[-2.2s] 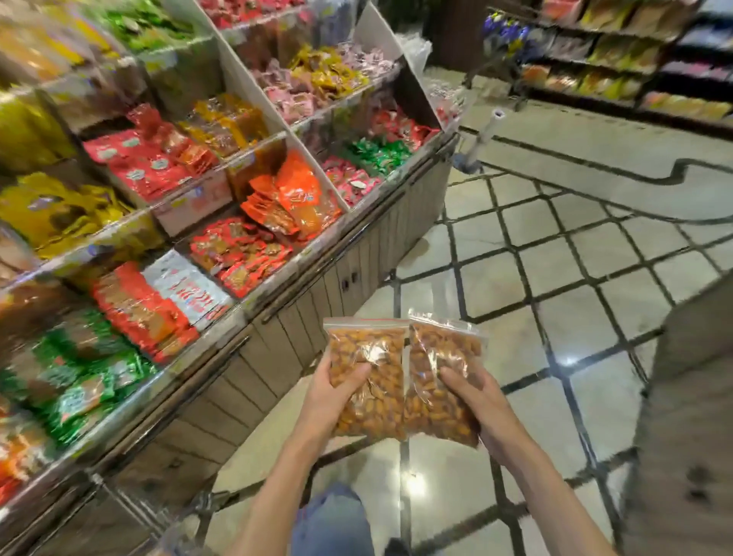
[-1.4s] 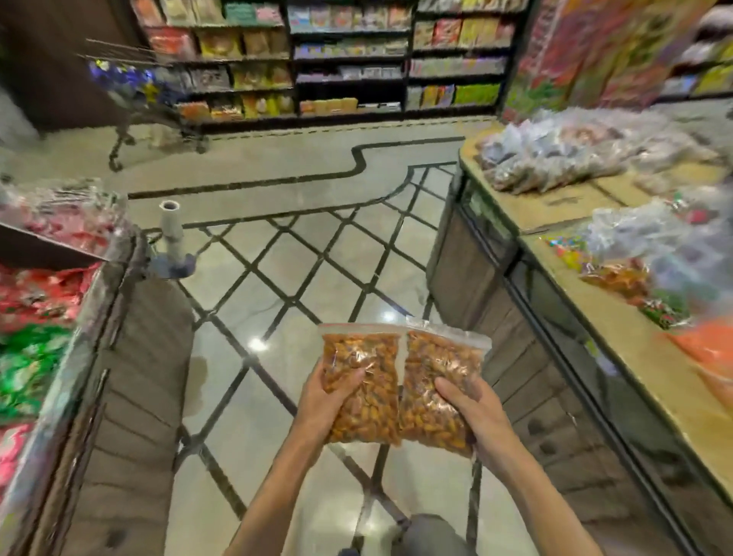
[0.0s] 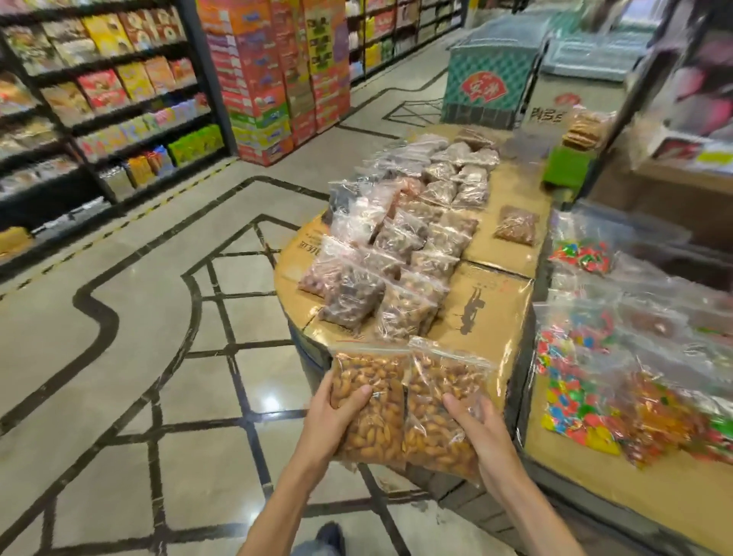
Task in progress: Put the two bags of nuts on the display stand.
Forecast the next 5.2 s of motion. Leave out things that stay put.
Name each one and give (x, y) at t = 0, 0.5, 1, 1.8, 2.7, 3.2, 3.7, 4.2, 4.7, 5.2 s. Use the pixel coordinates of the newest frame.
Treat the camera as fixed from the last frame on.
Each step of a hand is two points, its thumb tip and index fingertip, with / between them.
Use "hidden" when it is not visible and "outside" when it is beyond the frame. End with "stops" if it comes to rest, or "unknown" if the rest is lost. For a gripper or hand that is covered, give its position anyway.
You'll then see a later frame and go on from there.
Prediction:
clear bag of almonds: (370, 406) (429, 324) (496, 272) (509, 250) (517, 235) (517, 235) (517, 235) (517, 235) (517, 235) hidden
clear bag of almonds: (444, 410) (487, 354) (538, 318) (531, 301) (504, 269) (503, 273) (505, 269) (505, 269) (505, 269) hidden
left hand: (373, 388)/(358, 364) (439, 302)/(425, 288) (506, 248)/(484, 242) (515, 233)/(500, 227) (498, 253)/(491, 245) (495, 259)/(485, 244) (481, 282)/(486, 260) (465, 349)/(475, 335) (576, 516)/(591, 487) outside
right hand: (447, 390)/(465, 378) (486, 321)/(500, 326) (551, 285)/(567, 308) (540, 265)/(544, 283) (507, 245)/(523, 250) (512, 265)/(538, 254) (500, 290)/(534, 267) (485, 372)/(528, 351) (576, 547)/outside outside

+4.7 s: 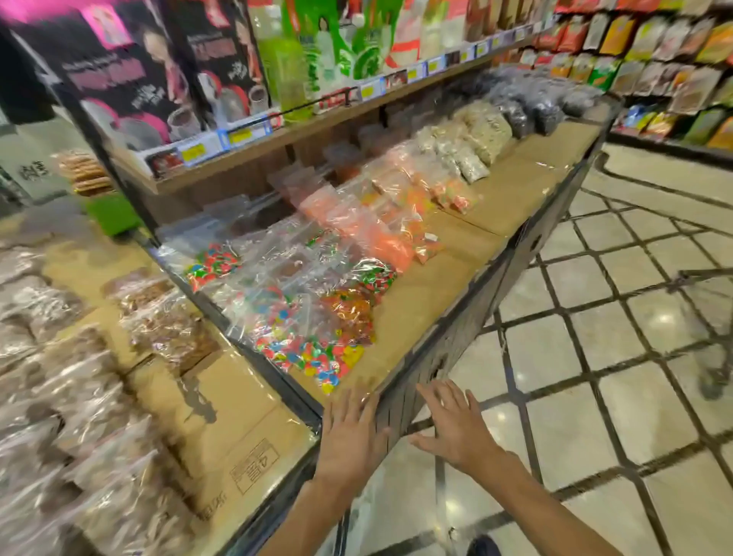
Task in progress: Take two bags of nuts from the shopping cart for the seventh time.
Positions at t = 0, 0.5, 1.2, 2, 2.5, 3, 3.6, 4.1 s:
left hand: (390, 421)/(375, 391) (571, 364)/(556, 340) (698, 253)/(679, 258) outside outside outside outside outside
right hand: (407, 430)/(420, 378) (588, 375)/(601, 342) (709, 272)/outside outside outside outside outside outside

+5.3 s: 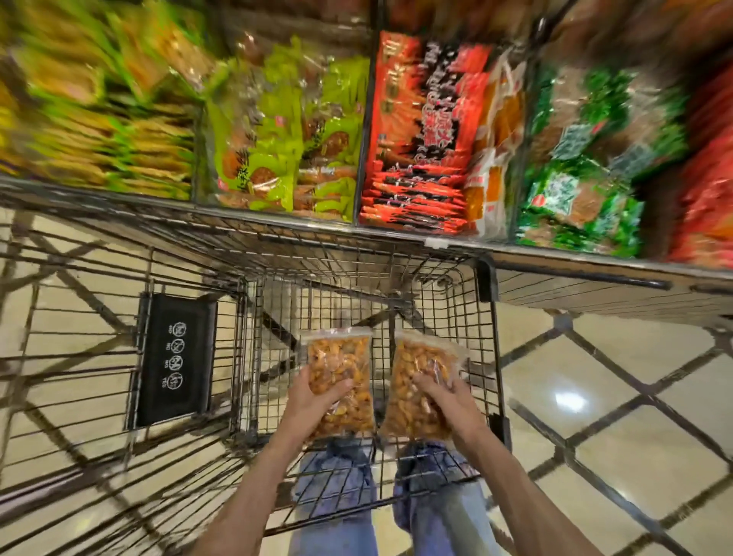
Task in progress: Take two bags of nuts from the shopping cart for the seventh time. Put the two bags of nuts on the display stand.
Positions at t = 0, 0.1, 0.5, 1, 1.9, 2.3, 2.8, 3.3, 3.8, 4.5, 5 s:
clear bag of almonds: (340, 383) (345, 382) (442, 397) outside outside outside outside outside hidden hidden hidden
clear bag of almonds: (423, 386) (435, 389) (551, 432) outside outside outside outside outside hidden hidden outside
left hand: (360, 380)/(328, 360) (361, 381)/(329, 352) (470, 405)/(428, 353) outside outside outside unknown
right hand: (411, 378)/(425, 366) (425, 380)/(437, 368) (577, 445)/(566, 406) outside outside unknown

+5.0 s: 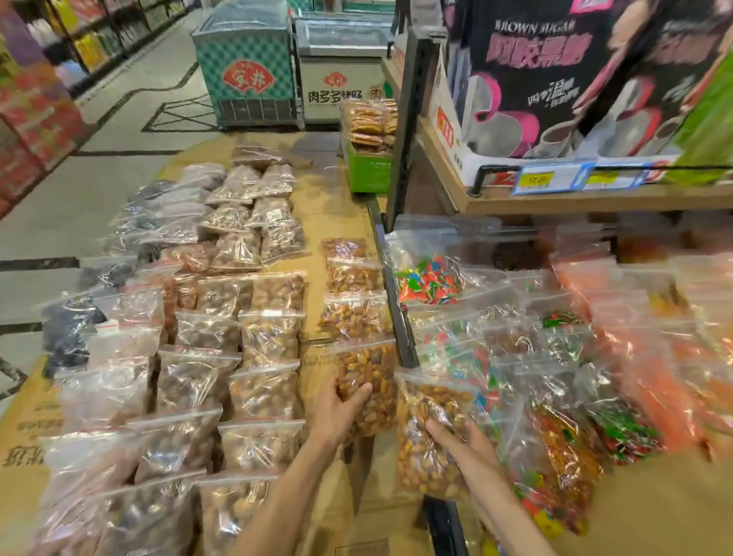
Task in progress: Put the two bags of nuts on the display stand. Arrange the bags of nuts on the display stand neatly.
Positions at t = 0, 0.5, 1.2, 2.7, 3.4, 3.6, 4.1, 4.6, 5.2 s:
clear bag of almonds: (366, 385) (364, 379) (364, 365) stops
clear bag of almonds: (434, 433) (409, 440) (376, 428) (383, 414) stops
bag of dark round nuts: (207, 331) (207, 331) (207, 331) (207, 331) (205, 330) (206, 333) (179, 318) (190, 313) (190, 312)
bag of light brown nuts: (270, 338) (270, 338) (270, 338) (270, 338) (254, 329) (256, 330) (250, 319) (251, 314) (239, 311)
left hand: (376, 382)/(352, 363) (368, 385)/(342, 369) (362, 442)/(344, 398) (178, 354)/(175, 328) (207, 338)/(169, 311) (209, 340)/(185, 326) (169, 308)/(167, 313) (200, 317)/(179, 310) (217, 297)/(219, 280)
right hand: (434, 417)/(458, 403) (409, 419)/(438, 394) (371, 429)/(397, 405) (219, 363)/(276, 322) (249, 334)/(298, 303) (244, 334)/(300, 304) (249, 325)/(298, 290) (254, 320)/(300, 304) (256, 319)/(297, 304)

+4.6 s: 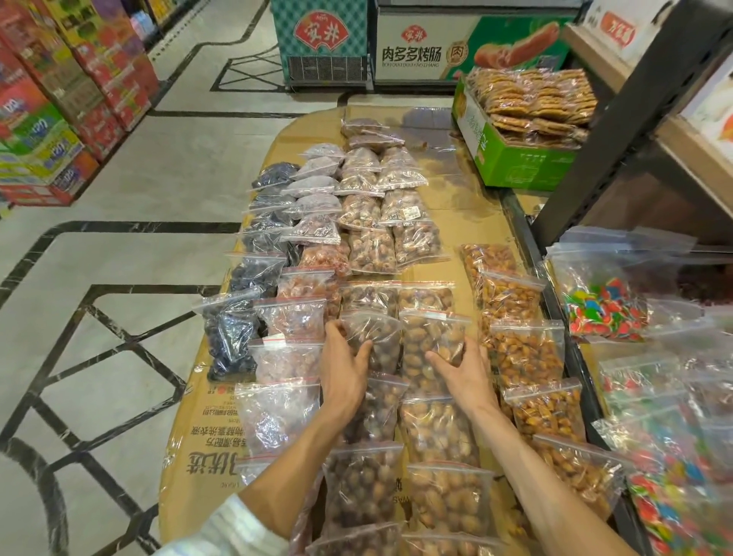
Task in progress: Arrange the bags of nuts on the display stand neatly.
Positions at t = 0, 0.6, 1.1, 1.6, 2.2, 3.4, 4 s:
bag of light brown nuts: (438, 430) (438, 430) (438, 430) (438, 430) (443, 426) (447, 413) (448, 418)
left hand: (370, 340)/(350, 332) (384, 319)/(381, 297) (379, 306)/(380, 308) (364, 362)/(353, 327) (373, 416)/(348, 398) (362, 383)/(332, 363) (354, 388)/(328, 363)
right hand: (425, 348)/(464, 329) (433, 350)/(465, 331) (439, 353)/(461, 337) (438, 378)/(474, 350) (436, 429)/(461, 407) (451, 393)/(471, 371) (455, 396)/(468, 375)

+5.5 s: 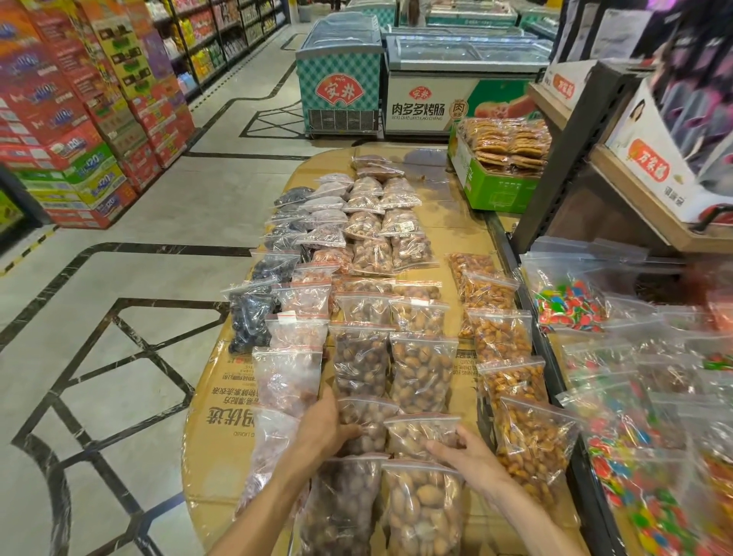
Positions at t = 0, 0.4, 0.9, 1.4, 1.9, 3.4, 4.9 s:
bag of dark round nuts: (364, 425) (362, 402) stops
bag of light brown nuts: (421, 437) (424, 410) (423, 410) (425, 414) (430, 410) stops
bag of dark round nuts: (341, 504) (341, 504) (341, 504) (341, 504) (341, 504) (356, 454) (357, 453)
bag of light brown nuts: (423, 508) (423, 508) (423, 508) (423, 508) (423, 508) (431, 458) (426, 458)
left hand: (362, 426)/(337, 401) (358, 391)/(342, 377) (355, 392)/(341, 371) (355, 392)/(325, 363) (348, 472)/(330, 425) (355, 462)/(340, 438) (358, 454)/(326, 414)
right hand: (421, 437)/(435, 421) (426, 393)/(434, 376) (424, 400)/(448, 377) (423, 401)/(458, 379) (424, 451)/(466, 418) (427, 466)/(440, 440) (436, 458)/(473, 415)

